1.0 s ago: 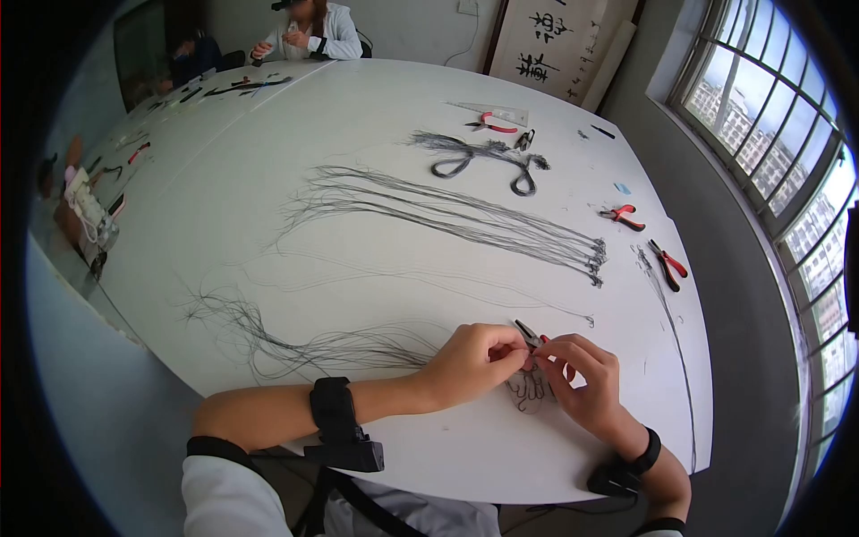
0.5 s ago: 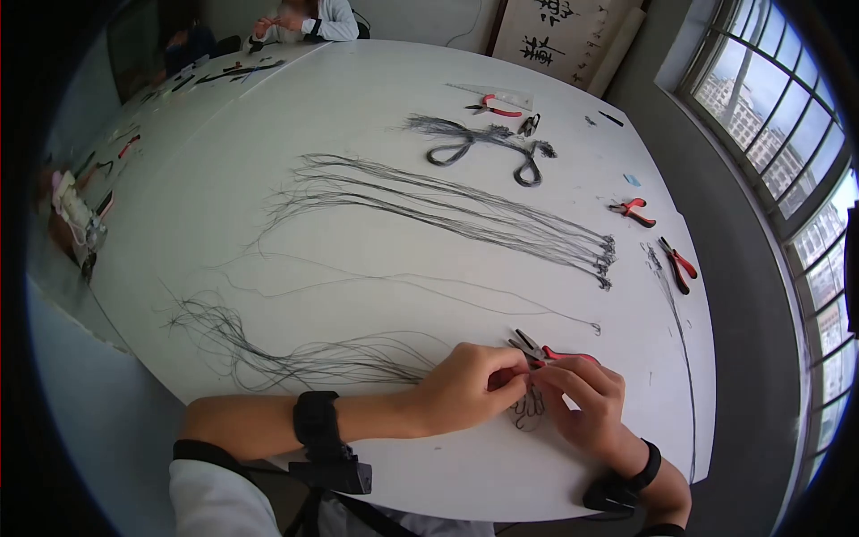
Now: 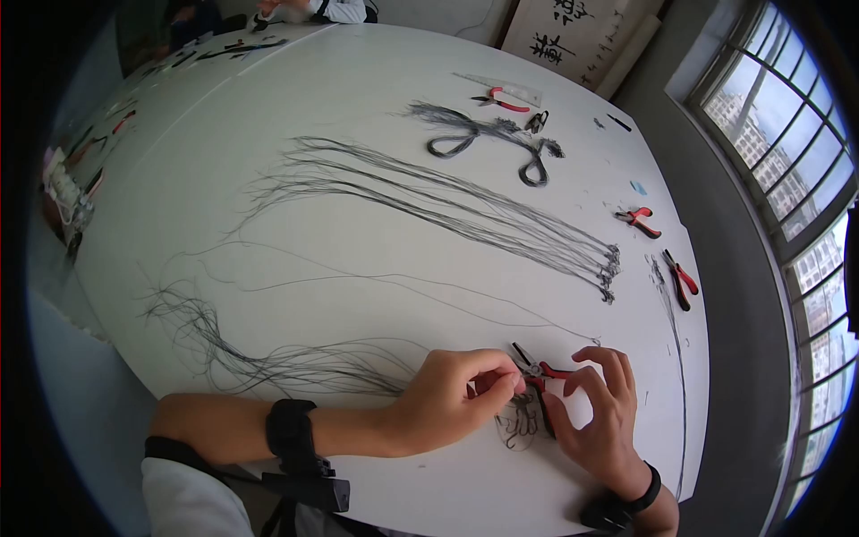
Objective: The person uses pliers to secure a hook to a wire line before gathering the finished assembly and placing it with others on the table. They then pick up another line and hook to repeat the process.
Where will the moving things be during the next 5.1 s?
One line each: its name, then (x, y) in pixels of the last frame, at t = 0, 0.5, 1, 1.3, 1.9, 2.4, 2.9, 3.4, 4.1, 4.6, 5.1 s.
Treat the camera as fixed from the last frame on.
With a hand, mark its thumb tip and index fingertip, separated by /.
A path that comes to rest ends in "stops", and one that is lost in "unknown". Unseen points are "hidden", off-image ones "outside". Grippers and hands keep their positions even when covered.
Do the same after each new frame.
red and black flat-nose pliers: (545, 377) (566, 373) (555, 386) (550, 388) (552, 387) (551, 386) (554, 387) (551, 387) (552, 384) (553, 384) (542, 383)
thin wire line with fishing hook: (521, 381) (518, 363) (518, 358) (516, 361) (521, 362) (519, 360) (522, 362) (520, 364) (520, 361) (522, 361) (531, 373)
left hand: (516, 382)/(513, 389) (506, 373)/(513, 376) (506, 367)/(509, 377) (506, 372)/(510, 376) (510, 370)/(514, 378) (504, 366)/(506, 379) (506, 368)/(507, 383) (507, 373)/(508, 385) (510, 369)/(511, 382) (508, 370)/(511, 384) (519, 378)/(518, 391)
right hand: (560, 393)/(574, 392) (552, 396)/(566, 385) (547, 408)/(556, 398) (542, 406)/(556, 400) (541, 404)/(558, 403) (541, 403)/(554, 400) (543, 401)/(557, 401) (541, 404)/(557, 404) (545, 399)/(559, 403) (545, 400)/(559, 401) (529, 411)/(545, 398)

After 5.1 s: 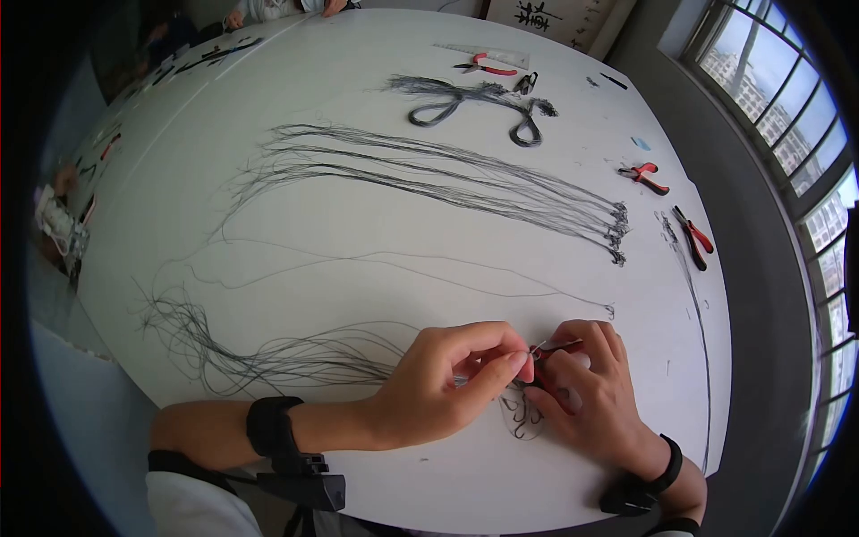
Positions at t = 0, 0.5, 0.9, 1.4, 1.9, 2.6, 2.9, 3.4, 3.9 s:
thin wire line with fishing hook: (533, 350) (549, 377) (576, 313) (483, 273) (430, 270) (465, 293) (470, 295) (475, 294) (464, 294)
left hand: (519, 358)/(520, 373) (528, 382)/(538, 386) (504, 254)/(522, 258) (328, 217)/(339, 232) (232, 230)/(235, 239) (336, 283)/(342, 264) (436, 346)/(434, 325) (500, 387)/(495, 364) (491, 385)/(486, 370)
right hand: (538, 392)/(555, 376) (554, 393)/(557, 391) (622, 327)/(612, 341) (619, 304)/(615, 312) (621, 302)/(616, 310) (625, 301)/(620, 313) stops

